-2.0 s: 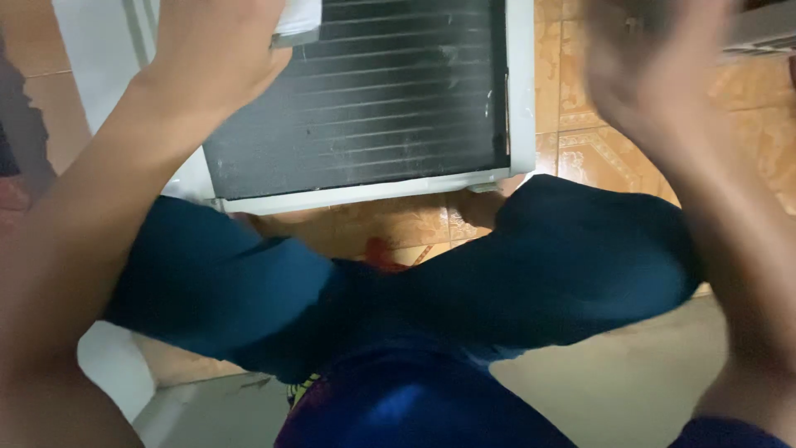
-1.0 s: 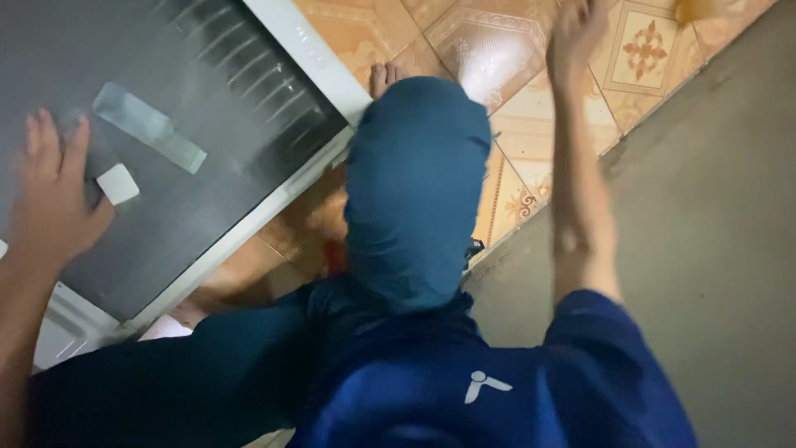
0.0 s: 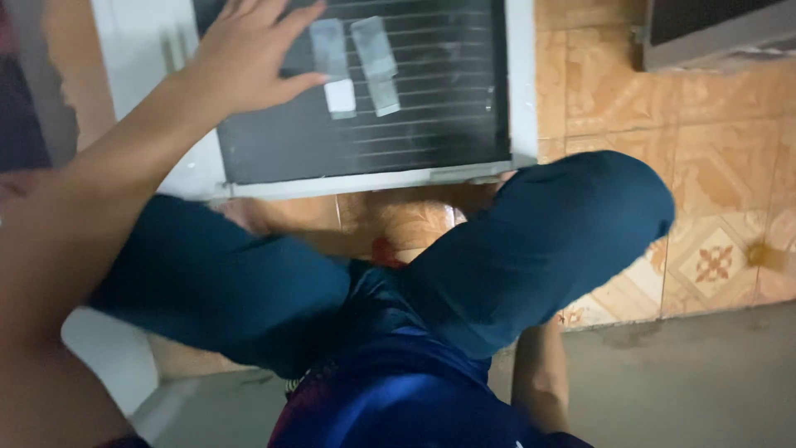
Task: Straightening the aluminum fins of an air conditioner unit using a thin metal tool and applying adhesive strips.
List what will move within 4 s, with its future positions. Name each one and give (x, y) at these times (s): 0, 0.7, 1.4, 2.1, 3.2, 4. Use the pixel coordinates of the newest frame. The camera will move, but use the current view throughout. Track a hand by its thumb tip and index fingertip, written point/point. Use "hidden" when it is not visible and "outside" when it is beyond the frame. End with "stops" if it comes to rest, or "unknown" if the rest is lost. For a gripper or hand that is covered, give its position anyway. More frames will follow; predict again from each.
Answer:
thin metal tweezers: hidden hidden (626, 82) (563, 94) (550, 94) (553, 95)
left hand: (319, 74)/(319, 1) (388, 164)/(401, 115) (400, 174)/(455, 139) (407, 170)/(457, 134) stops
right hand: (586, 197)/(583, 192) (650, 114)/(640, 113) (609, 113)/(587, 100) (520, 99)/(537, 86) (508, 98)/(513, 83) (511, 99)/(516, 87)

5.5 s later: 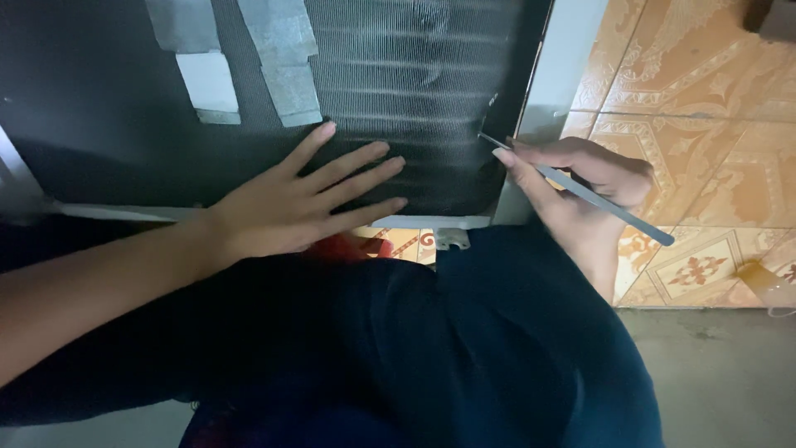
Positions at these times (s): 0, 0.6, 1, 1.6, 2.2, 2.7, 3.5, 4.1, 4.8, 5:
thin metal tweezers: (576, 188) (531, 245) (508, 275) (490, 240) (491, 237) (493, 238) (500, 227) (499, 229) (507, 226) (508, 225)
left hand: (337, 222)/(399, 199) (337, 217)/(399, 205) (331, 212)/(396, 209) (335, 206)/(399, 205) (335, 203)/(396, 204) stops
right hand: (502, 158)/(522, 150) (725, 273)/(719, 269) (483, 238)/(510, 232) (467, 197)/(481, 198) (472, 196)/(476, 198) (475, 191)/(482, 191) (483, 184)/(491, 178) (482, 186)/(489, 180) (489, 185)/(499, 179) (488, 183)/(496, 178)

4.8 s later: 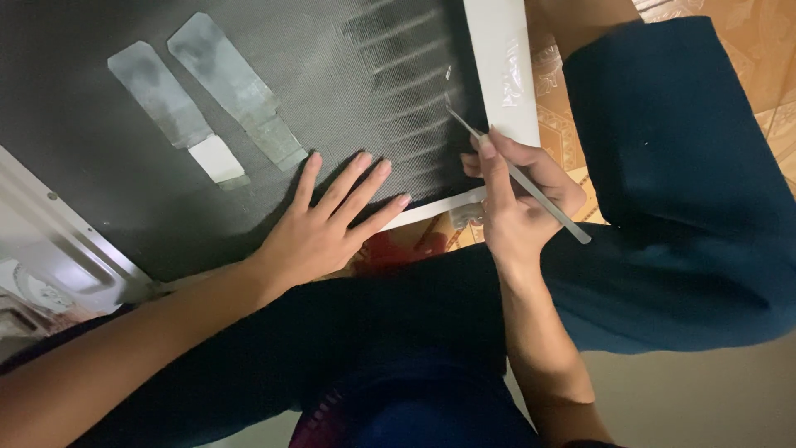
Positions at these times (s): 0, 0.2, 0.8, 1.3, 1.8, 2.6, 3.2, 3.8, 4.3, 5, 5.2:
right hand: (485, 143)/(492, 133) (483, 142)/(488, 133) (491, 149)/(497, 142) (488, 150)/(494, 142) (484, 148)/(491, 142) (478, 153)/(485, 149) (480, 143)/(485, 133) (483, 134)/(491, 124) (479, 131)/(486, 120) stops

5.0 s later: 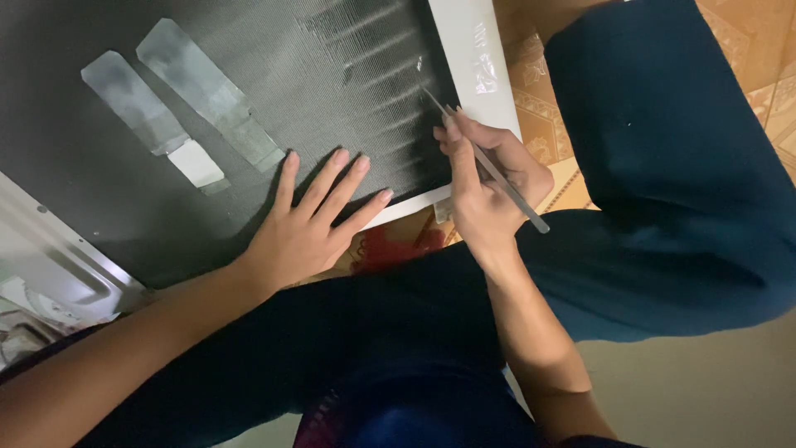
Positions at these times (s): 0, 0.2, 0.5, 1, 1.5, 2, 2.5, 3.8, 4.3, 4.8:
thin metal tweezers: (485, 159) (484, 158) (485, 159) (484, 158) (488, 164) (489, 162) (489, 160) (491, 131) stops
right hand: (449, 124)/(451, 114) (450, 125)/(452, 115) (450, 125)/(454, 116) (454, 126)/(457, 117) (456, 128)/(459, 121) (458, 129)/(461, 122) (457, 130)/(461, 121) (454, 99)/(461, 86) stops

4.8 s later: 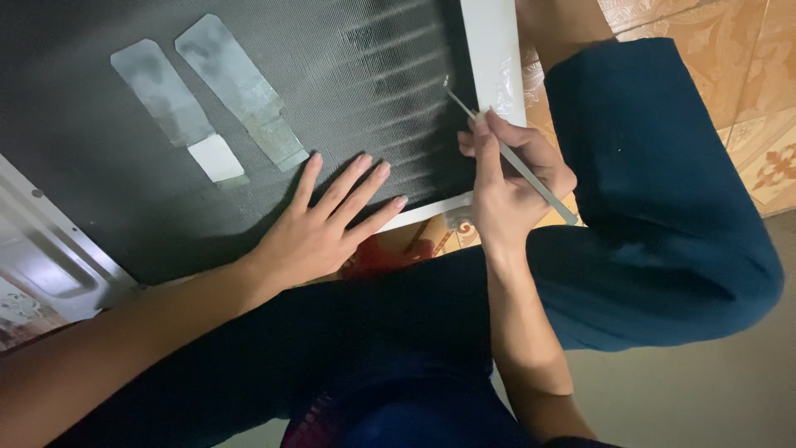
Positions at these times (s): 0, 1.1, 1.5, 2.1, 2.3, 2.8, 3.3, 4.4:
thin metal tweezers: (510, 156) (514, 151) (517, 142) (513, 150) (512, 151) (513, 146) (513, 139) (528, 144)
right hand: (484, 122)/(487, 115) (486, 118)/(490, 111) (489, 112)/(494, 102) (487, 115)/(489, 110) (486, 115)/(489, 108) (484, 112)/(486, 103) (486, 109)/(493, 99) (504, 114)/(508, 103)

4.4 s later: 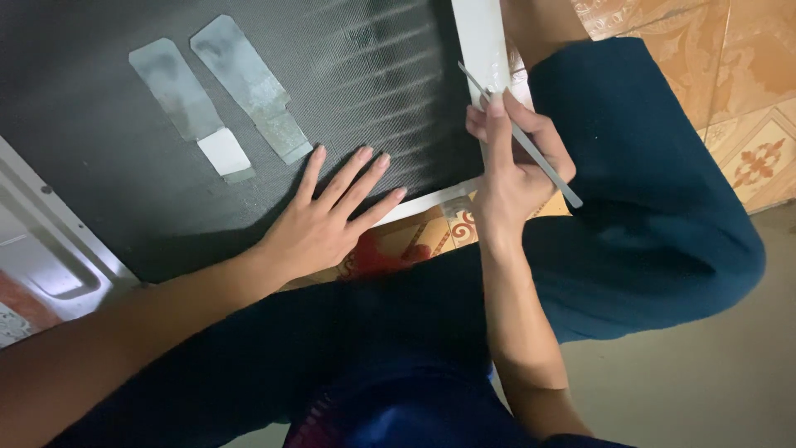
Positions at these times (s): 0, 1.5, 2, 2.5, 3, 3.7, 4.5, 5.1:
thin metal tweezers: (519, 134) (502, 181) (500, 174) stops
right hand: (495, 106)/(499, 97) (466, 161)/(477, 150) (467, 155)/(471, 138) (469, 149)/(474, 139) (474, 153)/(475, 152) (465, 161)/(468, 154) (470, 150)/(470, 149) (470, 163)/(471, 157)

